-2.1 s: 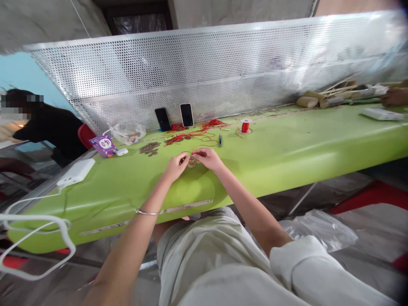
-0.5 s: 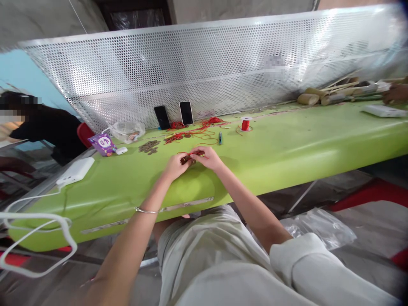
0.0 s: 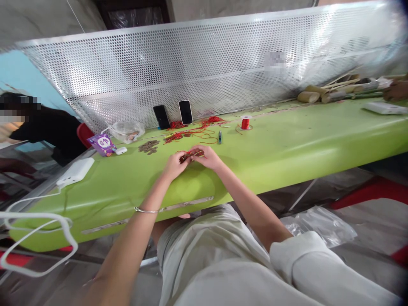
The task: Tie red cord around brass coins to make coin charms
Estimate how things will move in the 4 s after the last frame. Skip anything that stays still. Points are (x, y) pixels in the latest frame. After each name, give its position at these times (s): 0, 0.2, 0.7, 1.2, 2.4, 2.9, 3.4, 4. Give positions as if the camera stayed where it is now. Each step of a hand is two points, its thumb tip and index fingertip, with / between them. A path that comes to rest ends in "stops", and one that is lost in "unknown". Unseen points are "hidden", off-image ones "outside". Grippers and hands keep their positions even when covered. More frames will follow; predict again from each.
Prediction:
left hand: (192, 158)/(191, 160) (191, 156)/(188, 161) (188, 152)/(189, 159) (189, 153)/(189, 154) stops

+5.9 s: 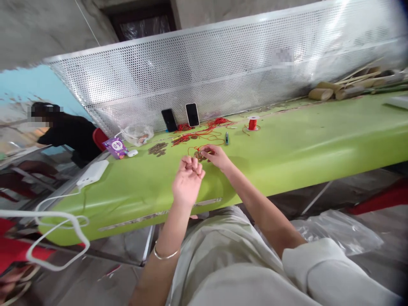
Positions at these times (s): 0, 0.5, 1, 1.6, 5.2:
left hand: (188, 167)/(191, 167) (196, 190)/(186, 182) (196, 195)/(184, 194) (201, 202)/(190, 207) (212, 199)/(220, 210)

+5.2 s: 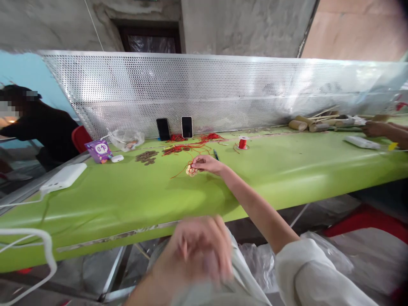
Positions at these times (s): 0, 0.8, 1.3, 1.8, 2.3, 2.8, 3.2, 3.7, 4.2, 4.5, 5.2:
left hand: (206, 216)/(212, 229) (193, 164)/(193, 167) (188, 163)/(190, 165) (192, 165)/(194, 168) (196, 168)/(194, 167) (197, 169)/(194, 170) stops
right hand: (191, 167)/(193, 166) (192, 166)/(193, 158) (192, 166)/(192, 159) (193, 161)/(193, 162) (193, 161)/(193, 162) (192, 161)/(192, 164) (192, 162)/(192, 164) (192, 163)/(191, 165) (193, 163)/(191, 165) (193, 163)/(191, 166) (203, 151)/(201, 148)

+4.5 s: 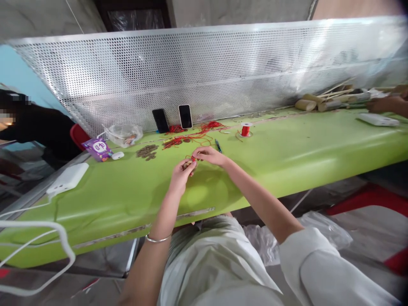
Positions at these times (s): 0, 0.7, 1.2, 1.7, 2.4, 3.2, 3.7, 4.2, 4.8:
right hand: (194, 156)/(192, 159) (203, 142)/(201, 138) (196, 157)/(189, 157) (194, 159)/(198, 161) (195, 161)/(196, 161) (197, 151)/(195, 153) (196, 157)/(195, 157) (196, 160)/(194, 160) (197, 162)/(196, 165)

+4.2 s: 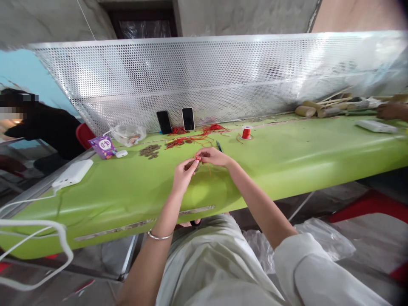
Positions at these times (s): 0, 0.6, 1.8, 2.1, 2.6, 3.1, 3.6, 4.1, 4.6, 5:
right hand: (197, 159)/(196, 160) (198, 161)/(197, 164) (205, 150)/(206, 155) (199, 161)/(198, 160) (199, 164)/(195, 166) (198, 156)/(196, 155) (199, 152)/(198, 153) (197, 159)/(196, 158) (196, 166)/(192, 156) (197, 166)/(193, 157)

